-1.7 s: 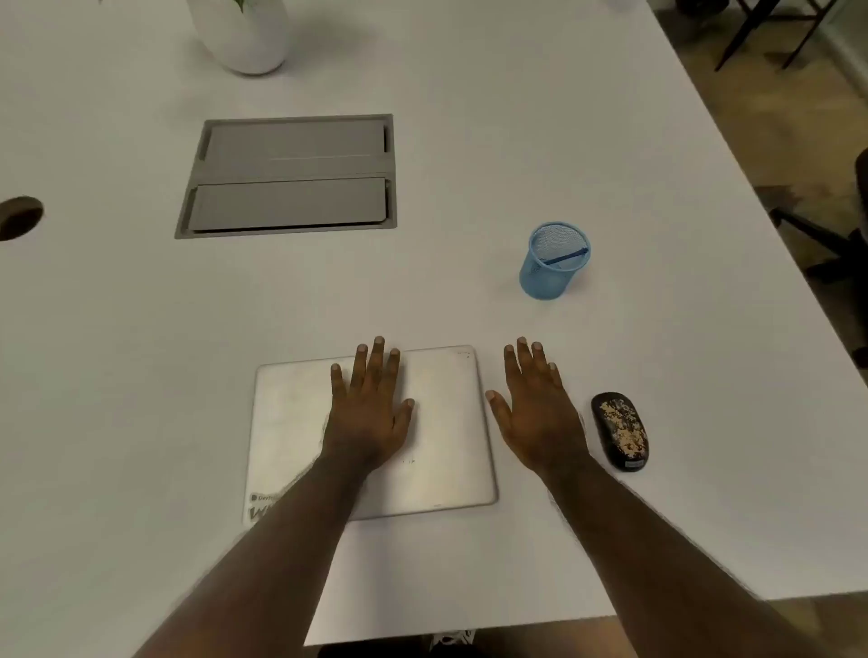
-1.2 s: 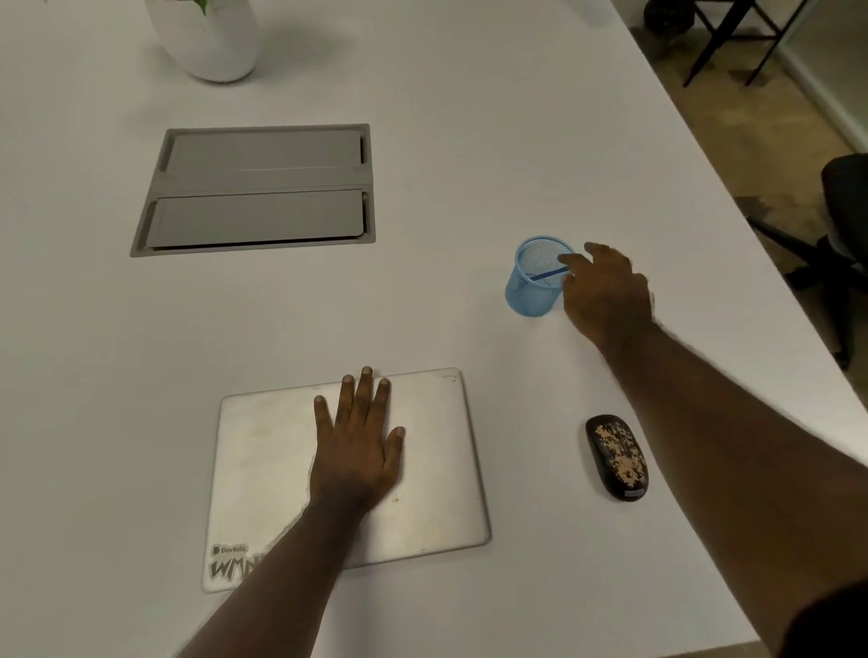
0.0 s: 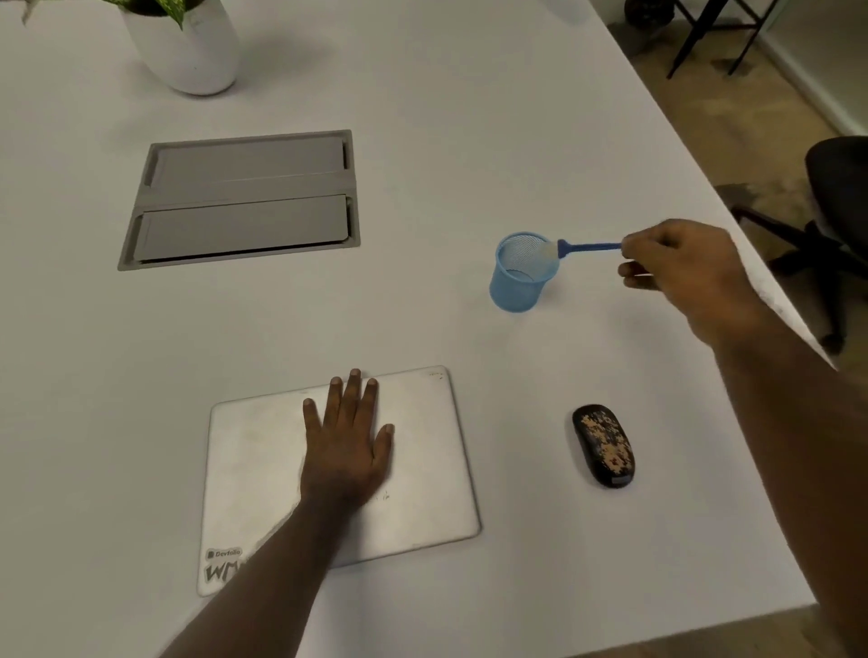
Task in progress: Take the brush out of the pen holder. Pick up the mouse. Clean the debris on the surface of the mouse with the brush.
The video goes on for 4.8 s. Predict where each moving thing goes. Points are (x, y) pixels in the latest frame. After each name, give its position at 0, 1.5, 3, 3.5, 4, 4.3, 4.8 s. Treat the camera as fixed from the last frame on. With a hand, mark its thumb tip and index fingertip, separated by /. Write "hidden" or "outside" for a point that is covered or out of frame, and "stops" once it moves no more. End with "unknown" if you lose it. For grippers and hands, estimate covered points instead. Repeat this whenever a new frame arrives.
small blue brush: (597, 247) (655, 420) outside hidden hidden hidden hidden
black computer mouse: (604, 444) (610, 446) (665, 637) outside outside outside outside
left hand: (384, 431)/(369, 390) (577, 438)/(587, 434) (638, 593)/(702, 626) outside outside outside outside
right hand: (628, 241)/(623, 247) (657, 435)/(645, 431) outside unknown

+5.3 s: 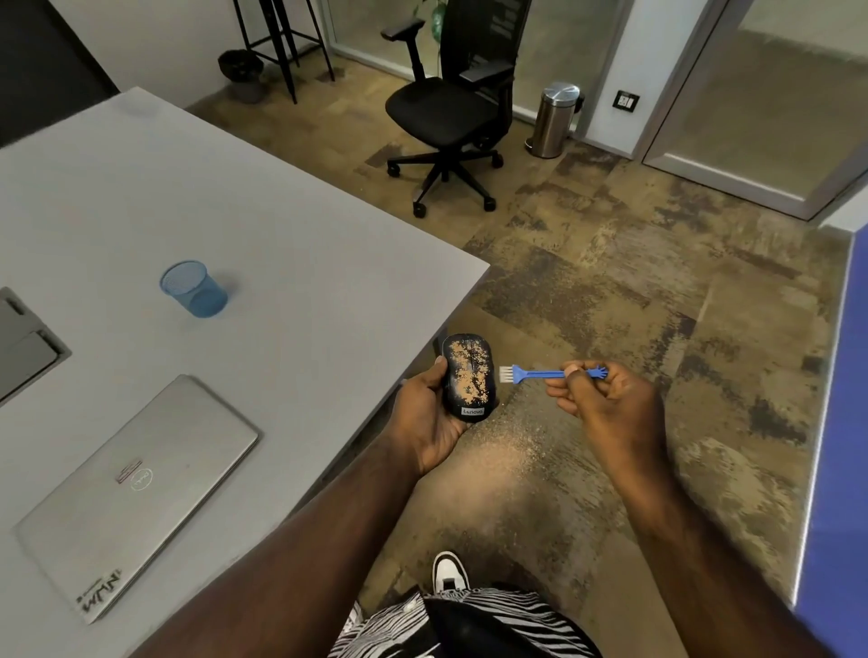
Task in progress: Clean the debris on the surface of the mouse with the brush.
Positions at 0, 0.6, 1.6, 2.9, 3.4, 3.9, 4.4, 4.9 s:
small blue brush: (551, 374) (551, 358) (554, 352) (569, 367) (564, 357) (558, 348) (559, 344) (571, 342)
black computer mouse: (468, 376) (480, 380) (483, 383) (486, 386) (490, 389) (494, 393) (499, 396) (502, 399)
left hand: (443, 363)/(477, 360) (455, 367)/(488, 369) (459, 369)/(493, 371) (461, 370)/(495, 373) (466, 374)/(500, 377) (469, 376)/(503, 380) (473, 378)/(507, 382) (477, 381)/(511, 386)
right hand: (569, 364)/(564, 365) (570, 350)/(566, 349) (574, 343)/(569, 342) (588, 356)/(583, 357) (582, 344)/(579, 348) (577, 335)/(571, 339) (577, 331)/(571, 333) (590, 332)/(584, 332)

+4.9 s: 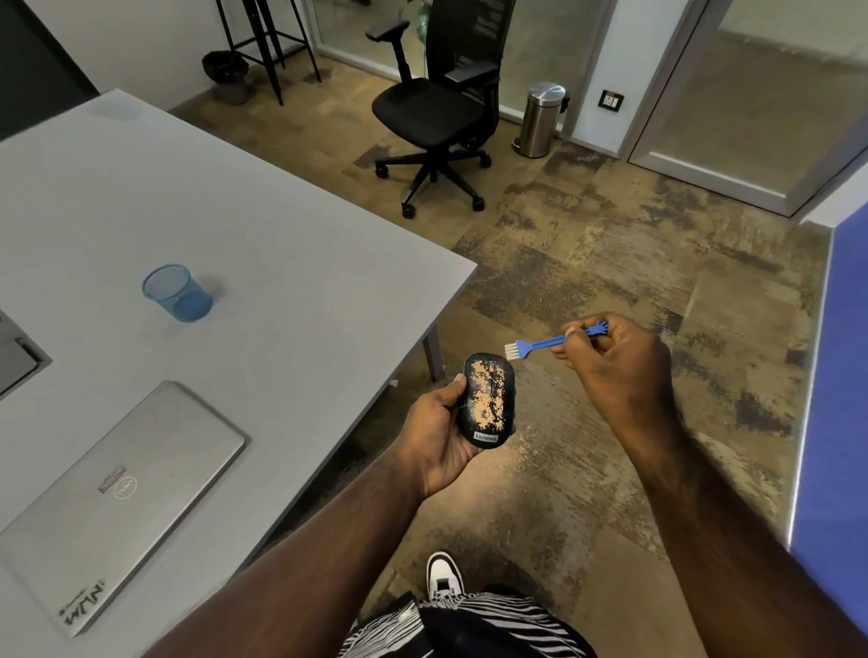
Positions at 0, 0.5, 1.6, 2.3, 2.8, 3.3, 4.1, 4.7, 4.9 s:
small blue brush: (553, 341) (567, 352) (578, 372) (577, 375) (581, 374) (566, 368) (574, 350) (582, 357) (569, 369)
black computer mouse: (487, 399) (484, 397) (481, 383) (487, 386) (488, 388) (494, 400) (499, 403) stops
left hand: (462, 382)/(496, 386) (459, 381)/(492, 386) (455, 367)/(491, 369) (460, 368)/(497, 370) (462, 368)/(504, 376) (467, 383)/(507, 389) (473, 386)/(508, 390) (475, 389)/(510, 394) (475, 388)/(513, 395)
right hand: (572, 330)/(566, 331) (583, 340)/(579, 342) (598, 364)/(590, 363) (598, 364)/(590, 359) (600, 364)/(598, 364) (587, 356)/(584, 356) (594, 340)/(587, 343) (601, 347)/(593, 351) (588, 357)/(582, 358)

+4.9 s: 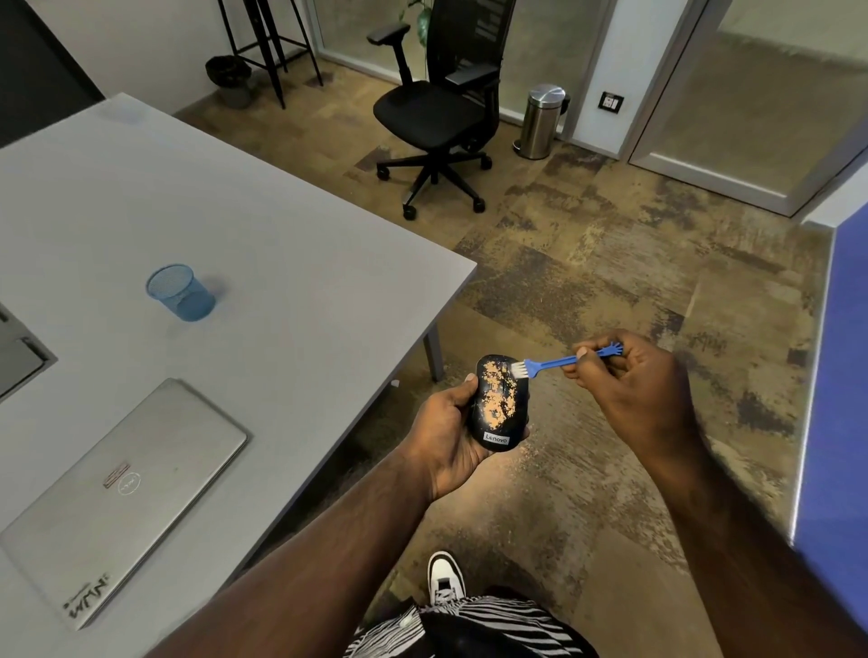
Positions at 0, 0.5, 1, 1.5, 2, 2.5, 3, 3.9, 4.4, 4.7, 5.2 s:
small blue brush: (564, 361) (570, 350) (568, 353) (560, 353) (556, 348) (559, 354) (580, 359) (576, 362) (582, 359) stops
right hand: (583, 348)/(577, 349) (589, 341)/(584, 340) (588, 341)/(582, 339) (583, 341)/(575, 339) (572, 336)/(569, 335) (578, 340)/(571, 335) (598, 345)/(594, 345) (595, 349)/(587, 348) (602, 347)/(599, 347) stops

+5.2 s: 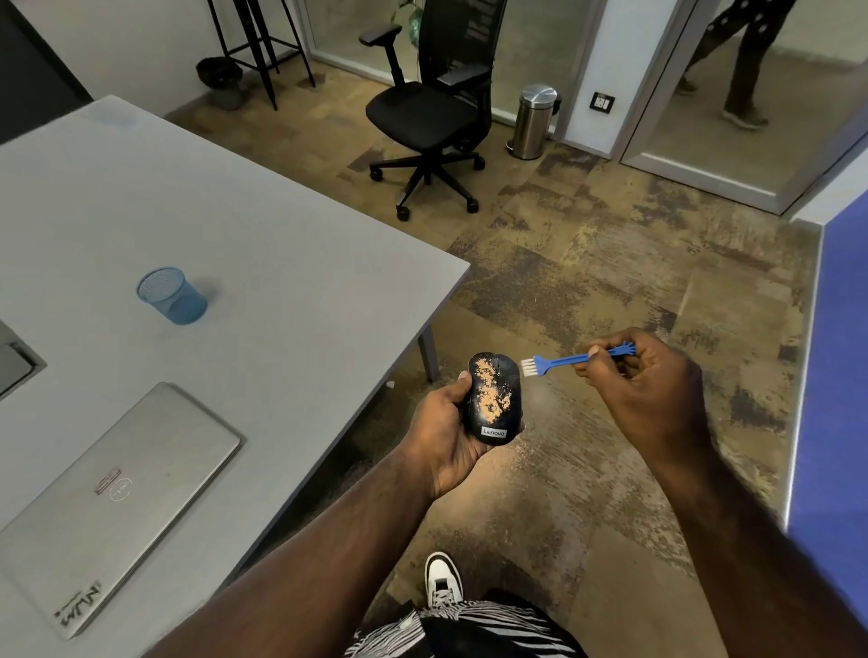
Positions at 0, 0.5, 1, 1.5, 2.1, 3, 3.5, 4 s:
small blue brush: (574, 360) (556, 370) (585, 358) (563, 377) (575, 367) (545, 400) (555, 403) (528, 408)
black computer mouse: (492, 397) (492, 396) (490, 388) (491, 389) (491, 389) (486, 382) stops
left hand: (467, 379)/(502, 382) (466, 377)/(501, 381) (463, 369)/(497, 374) (464, 370)/(497, 374) (465, 371)/(494, 375) (459, 364)/(492, 366) stops
right hand: (594, 347)/(589, 344) (574, 358)/(568, 356) (604, 343)/(599, 344) (578, 364)/(576, 360) (587, 357)/(582, 352) (558, 398)/(556, 391) (570, 398)/(568, 387) (546, 409)/(546, 400)

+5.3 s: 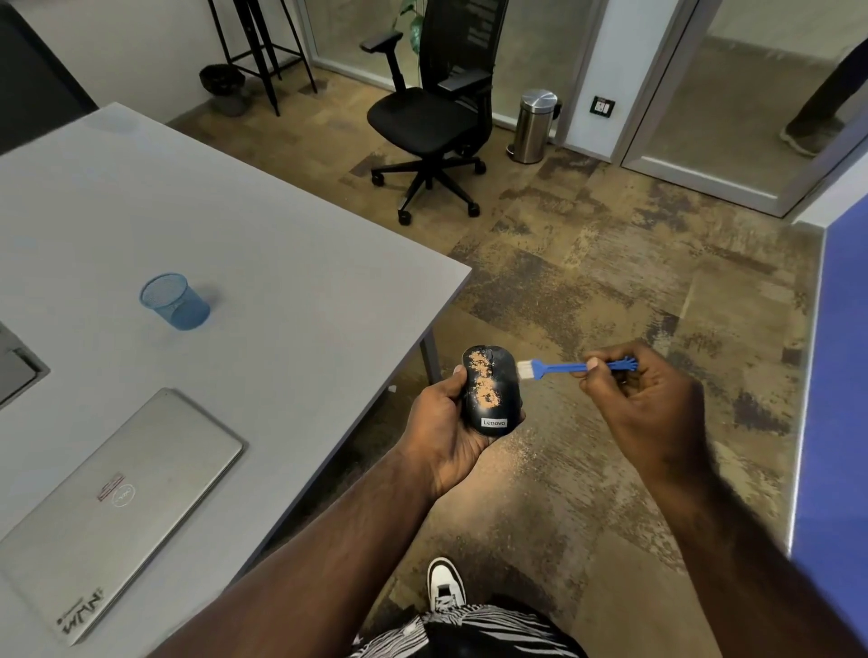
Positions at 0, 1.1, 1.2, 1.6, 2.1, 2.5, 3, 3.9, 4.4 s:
small blue brush: (572, 368) (566, 360) (567, 351) (582, 345) (568, 358) (573, 352) (566, 346) (583, 341) (578, 356)
black computer mouse: (491, 389) (503, 403) (504, 407) (510, 408) (522, 413) (522, 412) stops
left hand: (463, 370)/(496, 372) (477, 381)/(511, 385) (478, 386)/(514, 388) (488, 387)/(525, 393) (504, 394)/(542, 403) (503, 391)/(539, 402) (498, 389)/(535, 397) stops
right hand: (589, 361)/(586, 357) (583, 351)/(577, 347) (585, 345)/(578, 341) (601, 335)/(593, 335) (586, 348)/(579, 347) (589, 340)/(584, 339) (589, 326)/(576, 330) (599, 325)/(593, 328) (595, 337)/(591, 344)

